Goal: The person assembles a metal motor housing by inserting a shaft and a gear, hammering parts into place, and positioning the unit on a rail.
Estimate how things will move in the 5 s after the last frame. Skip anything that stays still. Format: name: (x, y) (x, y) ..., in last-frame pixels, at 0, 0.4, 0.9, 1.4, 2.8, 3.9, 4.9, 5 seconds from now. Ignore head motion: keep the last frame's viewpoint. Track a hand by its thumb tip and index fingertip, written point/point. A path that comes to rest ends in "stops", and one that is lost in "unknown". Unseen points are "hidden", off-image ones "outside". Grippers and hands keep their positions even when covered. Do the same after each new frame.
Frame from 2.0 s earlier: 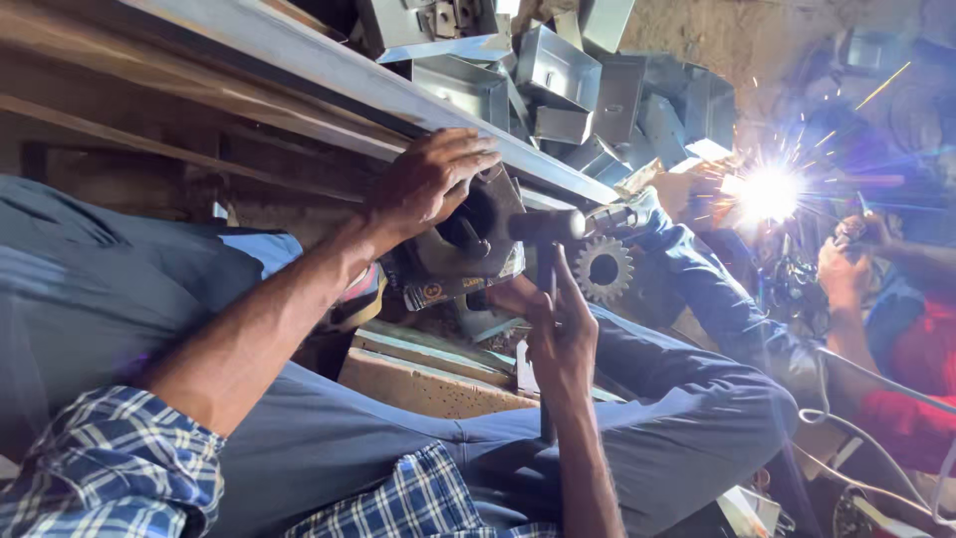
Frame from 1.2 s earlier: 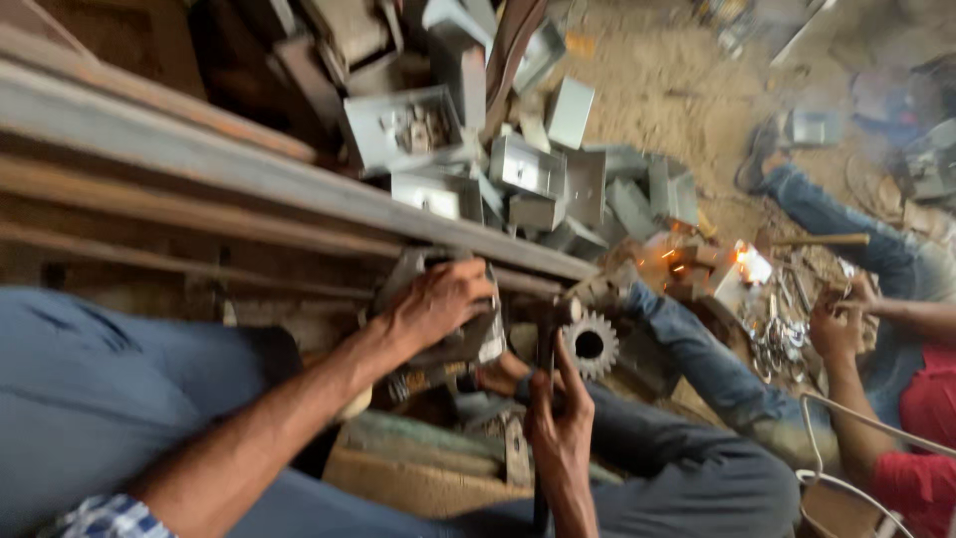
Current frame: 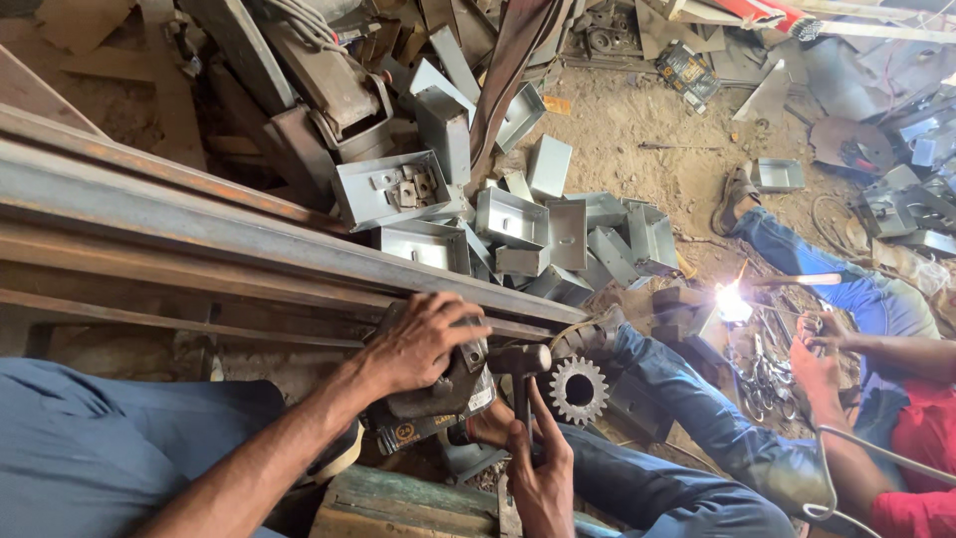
steel hammer with dark handle: (521, 396) (528, 392) (549, 377) (474, 379) (471, 367) (470, 402) stops
small metal bracket with hole: hidden (469, 344) (469, 344) hidden hidden hidden (721, 449) (704, 458)
left hand: (449, 349)/(480, 332) (442, 329)/(454, 287) (430, 331)/(435, 289) (434, 333)/(443, 290) (407, 299)/(442, 278) (474, 347)/(476, 335) (466, 350)/(466, 313) (464, 349)/(465, 318)
right hand: (512, 419)/(536, 378) (515, 413)/(539, 373) (530, 404)/(548, 359) (475, 400)/(481, 350) (475, 389)/(469, 338) (462, 395)/(499, 347) (727, 444)/(728, 441) (711, 459)/(715, 451)

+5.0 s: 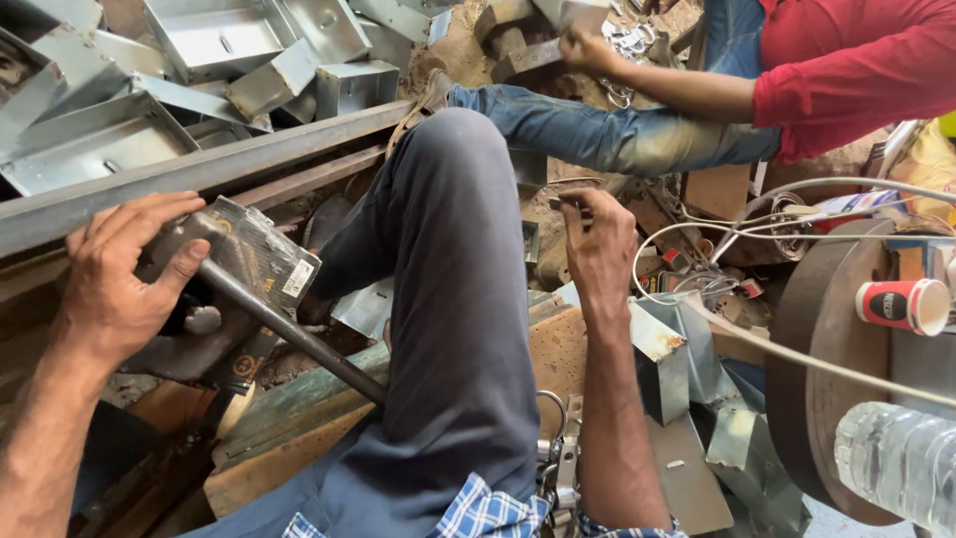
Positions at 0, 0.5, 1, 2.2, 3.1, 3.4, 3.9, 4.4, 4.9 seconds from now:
steel hammer with dark handle: (254, 303) (262, 270) (265, 276) (323, 238) (328, 237) (326, 239) (257, 267) (137, 264) (241, 257)
small metal bracket with hole: hidden hidden hidden hidden (175, 241) (173, 234) (166, 234) (153, 235) (139, 236)
left hand: (209, 252)/(194, 212) (112, 210)/(86, 206) (200, 311)/(193, 292) (153, 278)/(135, 257) (208, 236)/(208, 220) (204, 229)/(191, 212) (61, 247)/(53, 220) (18, 259)/(4, 251) (122, 241)/(165, 227)
right hand: (563, 205)/(565, 194) (479, 193)/(487, 156) (297, 298)/(285, 250) (332, 264)/(333, 221) (335, 263)/(337, 213) (334, 266)/(336, 215) (292, 291)/(260, 237) (194, 292)/(123, 235) (263, 288)/(237, 228)

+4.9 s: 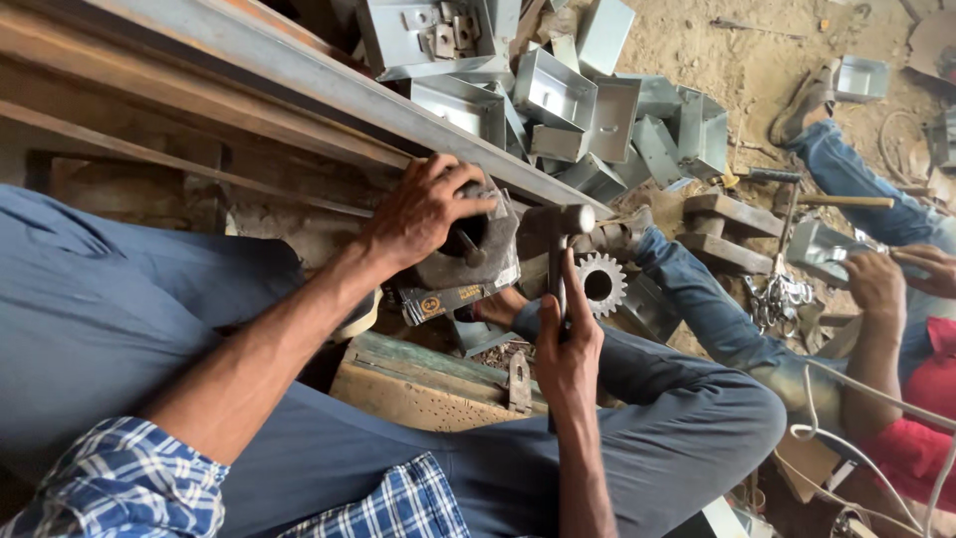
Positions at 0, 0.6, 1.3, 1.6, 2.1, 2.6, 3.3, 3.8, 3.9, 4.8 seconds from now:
steel hammer with dark handle: (557, 269) (688, 242) (553, 272) (564, 289) (559, 295) (571, 290) (638, 251) (537, 240) (554, 238) (472, 233)
left hand: (464, 192)/(489, 201) (415, 199)/(438, 156) (464, 182)/(486, 162) (480, 207)/(506, 208) (497, 203)/(488, 216) (491, 219)/(506, 223) (430, 171)/(456, 146) (424, 164)/(452, 146) (424, 166)/(453, 146) (443, 172)/(450, 163)
right hand: (546, 296)/(568, 249) (617, 298)/(659, 252) (538, 294)/(565, 249) (556, 304)/(581, 270) (558, 310)/(580, 277) (564, 310)/(588, 273) (592, 286)/(623, 241) (532, 274)/(545, 221) (542, 277)/(561, 224) (509, 231)/(517, 205)

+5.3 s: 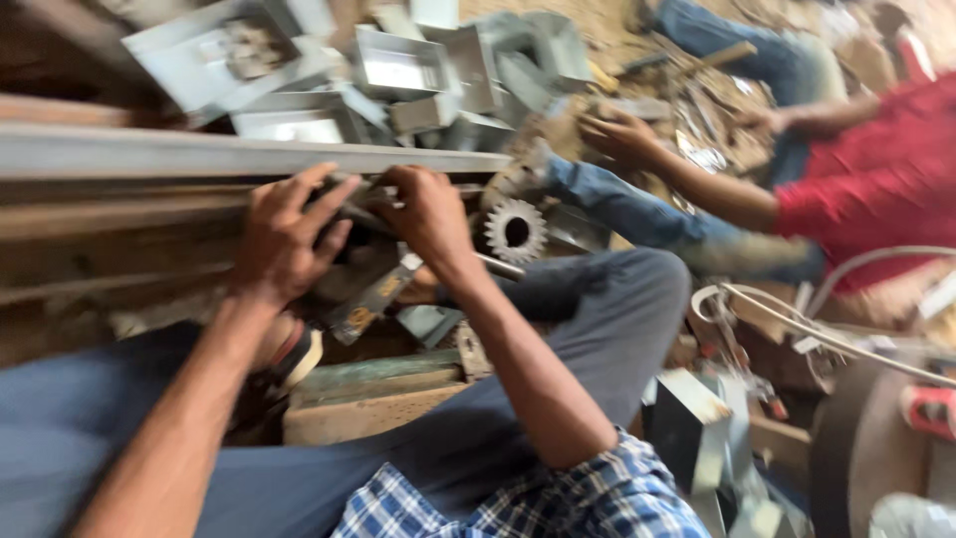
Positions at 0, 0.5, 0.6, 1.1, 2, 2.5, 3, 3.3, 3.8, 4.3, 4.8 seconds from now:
steel hammer with dark handle: (391, 229) (387, 232) (386, 229) (381, 226) (400, 255) (412, 256) (423, 249) (424, 252) (424, 252) (424, 252) (402, 245)
small metal bracket with hole: (544, 204) (687, 191) (685, 204) (680, 259) hidden hidden hidden hidden hidden hidden hidden
left hand: (341, 217)/(341, 178) (373, 222)/(356, 193) (374, 219)/(359, 191) (371, 218)/(355, 186) (570, 257)/(559, 255) (562, 262)/(560, 260) (551, 252)/(553, 243) (505, 246)/(503, 245) (295, 41)/(301, 35) (267, 32)/(270, 25) (274, 41)/(271, 43)
right hand: (374, 200)/(383, 182) (668, 196)/(676, 185) (671, 230)/(677, 224) (666, 252)/(666, 248) (660, 181)/(630, 159) (678, 186)/(654, 163) (715, 153)/(689, 139) (713, 159)/(693, 146) (685, 158)/(670, 142) (724, 144)/(712, 137) (728, 139)/(706, 123)

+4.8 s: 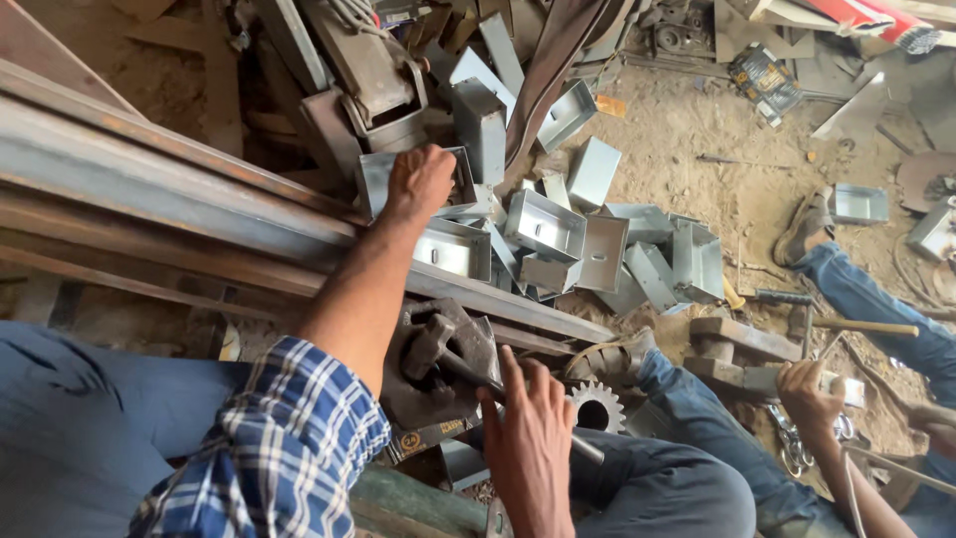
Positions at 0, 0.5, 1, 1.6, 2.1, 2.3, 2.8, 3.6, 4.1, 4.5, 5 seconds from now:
steel hammer with dark handle: (478, 380) (468, 391) (475, 370) (493, 335) (498, 341) stops
round-headed steel punch: (439, 390) (439, 390) (439, 390) (439, 390) (439, 390) (441, 373) (410, 298) (418, 302) (434, 310) (429, 324) (393, 302)
left hand: (439, 173)/(436, 174) (460, 161)/(449, 168) (409, 330)/(405, 319) (410, 326)/(394, 299) (423, 361)/(441, 360) (428, 357)/(444, 358) (411, 300)/(426, 287) (417, 302)/(430, 287) (435, 320)/(441, 295) (426, 326)/(439, 308) (402, 309)/(409, 283)
right hand: (839, 374)/(815, 349) (837, 377)/(788, 343) (696, 362)/(707, 323) (456, 365)/(489, 340) (455, 372)/(490, 343) (457, 374)/(491, 346) (454, 374)/(487, 350) (453, 379)/(487, 349) stops

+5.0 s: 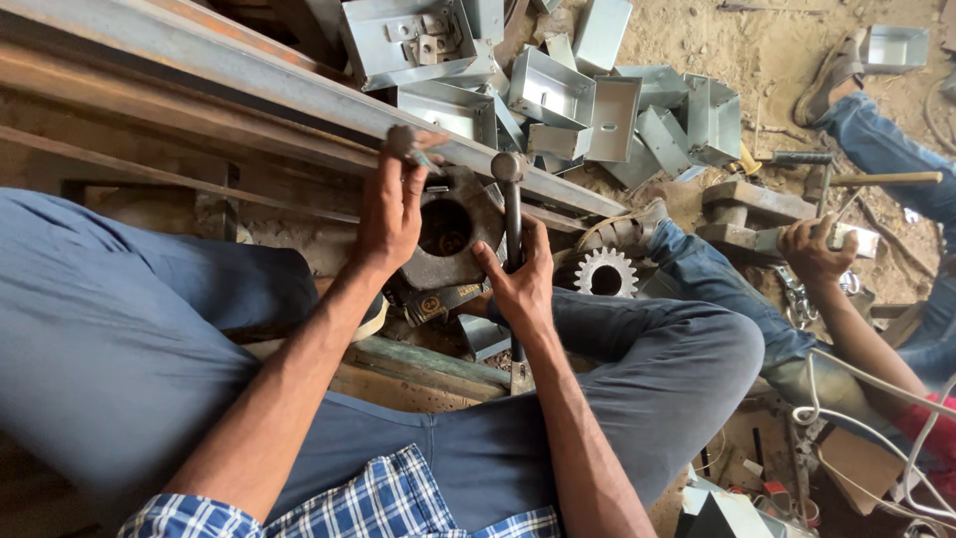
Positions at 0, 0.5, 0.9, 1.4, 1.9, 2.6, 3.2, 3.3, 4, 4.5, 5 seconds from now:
steel hammer with dark handle: (512, 221) (512, 220) (512, 224) (511, 233) (527, 254) (493, 245) (528, 255) (492, 243) (540, 276) (543, 271) (552, 271)
round-headed steel punch: (414, 152) (432, 154) (441, 160) (466, 197) (457, 193) (457, 193) (457, 192) (450, 187) (393, 145) (452, 136) (468, 142)
left hand: (423, 162)/(429, 137) (442, 171)/(445, 142) (447, 178)/(454, 150) (457, 207)/(464, 178) (450, 214)/(461, 183) (439, 221)/(462, 176) (446, 212)/(461, 182) (440, 214)/(459, 178) (409, 160)/(417, 148) (456, 160)/(457, 151) (465, 166)/(463, 154)
right hand: (475, 246)/(510, 215) (473, 249)/(509, 215) (474, 251)/(510, 219) (497, 254)/(516, 230) (528, 281)/(541, 223) (508, 285)/(500, 220) (515, 275)/(526, 215) (501, 277)/(501, 217) (535, 286)/(551, 245) (530, 285)/(558, 246) (536, 285)/(567, 246)

